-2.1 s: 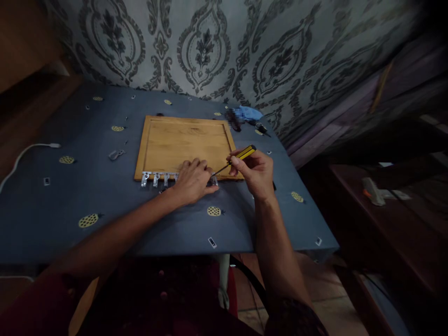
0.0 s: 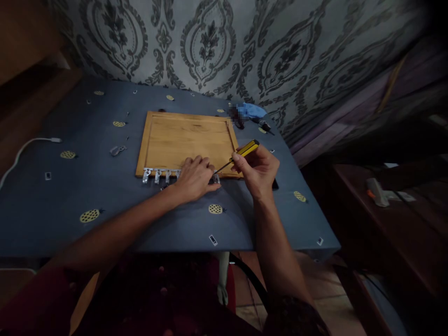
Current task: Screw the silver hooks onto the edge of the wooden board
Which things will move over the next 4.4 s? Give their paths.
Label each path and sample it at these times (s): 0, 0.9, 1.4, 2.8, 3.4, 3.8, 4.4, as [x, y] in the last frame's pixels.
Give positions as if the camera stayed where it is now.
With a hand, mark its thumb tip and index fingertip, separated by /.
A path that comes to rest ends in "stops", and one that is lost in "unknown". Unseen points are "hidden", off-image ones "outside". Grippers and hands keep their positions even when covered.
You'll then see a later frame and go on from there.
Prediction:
yellow and black screwdriver: [239, 156] [234, 158] [234, 156] [232, 149] [233, 151] [233, 150] [228, 155]
left hand: [217, 184]/[210, 172] [218, 184]/[211, 172] [217, 184]/[210, 172] [240, 151]/[237, 152] [241, 153]/[239, 153] [240, 151]/[237, 153] [231, 148]/[240, 144]
right hand: [228, 155]/[236, 155] [218, 161]/[230, 160] [218, 161]/[232, 163] [214, 184]/[215, 167] [210, 185]/[212, 173] stops

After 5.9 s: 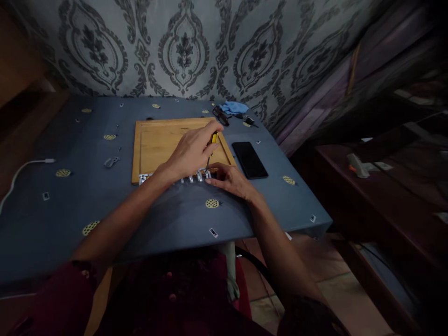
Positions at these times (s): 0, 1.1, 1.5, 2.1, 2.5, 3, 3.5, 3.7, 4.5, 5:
left hand: [212, 144]/[222, 133] [210, 144]/[223, 137] [216, 144]/[223, 141] [209, 146]/[222, 133] [214, 145]/[220, 141] [209, 145]/[223, 137] [208, 142]/[223, 134] [208, 145]/[223, 137] [211, 147]/[224, 144] [214, 146]/[225, 139]

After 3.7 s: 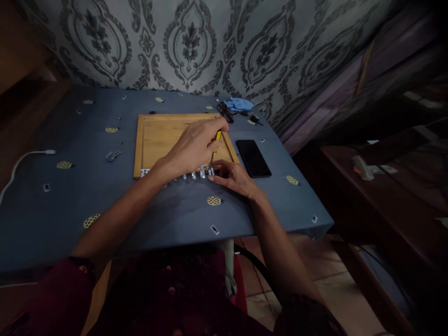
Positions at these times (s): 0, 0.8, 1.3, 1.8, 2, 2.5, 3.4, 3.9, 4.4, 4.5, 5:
left hand: [213, 141]/[229, 133] [216, 143]/[230, 140] [220, 142]/[231, 135] [221, 145]/[230, 137] [217, 144]/[229, 136] [215, 137]/[231, 131] [220, 146]/[230, 140] [215, 146]/[231, 144] [219, 147]/[228, 142] [216, 147]/[227, 143] [215, 141]/[232, 138]

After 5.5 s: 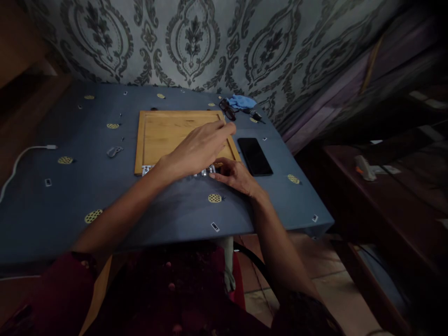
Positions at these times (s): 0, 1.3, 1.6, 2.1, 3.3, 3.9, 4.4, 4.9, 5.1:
yellow and black screwdriver: hidden hidden hidden hidden [237, 147] [235, 148] [231, 149] [229, 147] [228, 146]
left hand: [219, 141]/[231, 141] [214, 147]/[233, 138] [214, 144]/[231, 138] [223, 147]/[240, 141] [213, 181]/[203, 164] [215, 180]/[204, 165] [214, 181]/[204, 165] [217, 179]/[205, 165] [215, 176]/[206, 165]
right hand: [207, 175]/[208, 165] [207, 175]/[208, 166] [208, 175]/[208, 164] [224, 158]/[221, 141] [239, 139]/[231, 141] [235, 142]/[228, 143] [226, 145]/[224, 147] stops

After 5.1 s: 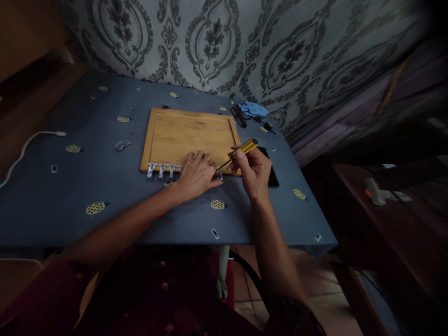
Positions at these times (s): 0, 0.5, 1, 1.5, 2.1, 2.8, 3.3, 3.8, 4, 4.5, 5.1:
right hand: [236, 150]/[231, 152] [227, 151]/[228, 147] [242, 146]/[246, 155] [236, 150]/[240, 156] [234, 149]/[233, 144] [248, 146]/[249, 155] [242, 148]/[244, 156] [227, 157]/[233, 159] [233, 154]/[237, 158] [243, 151]/[244, 156] [235, 154]/[234, 150]

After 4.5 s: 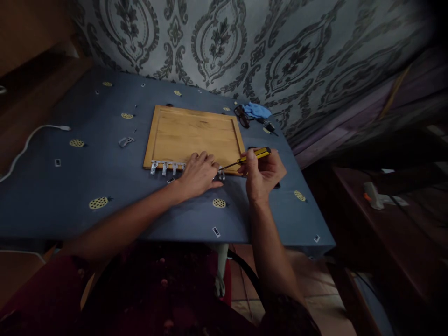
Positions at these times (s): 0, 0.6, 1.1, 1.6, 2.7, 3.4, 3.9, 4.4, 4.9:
right hand: [248, 150]/[248, 156] [239, 153]/[238, 150] [236, 151]/[241, 156] [249, 150]/[249, 158] [236, 151]/[239, 149] [235, 155]/[237, 153] [231, 154]/[236, 156] [254, 150]/[252, 156] [249, 153]/[248, 161]

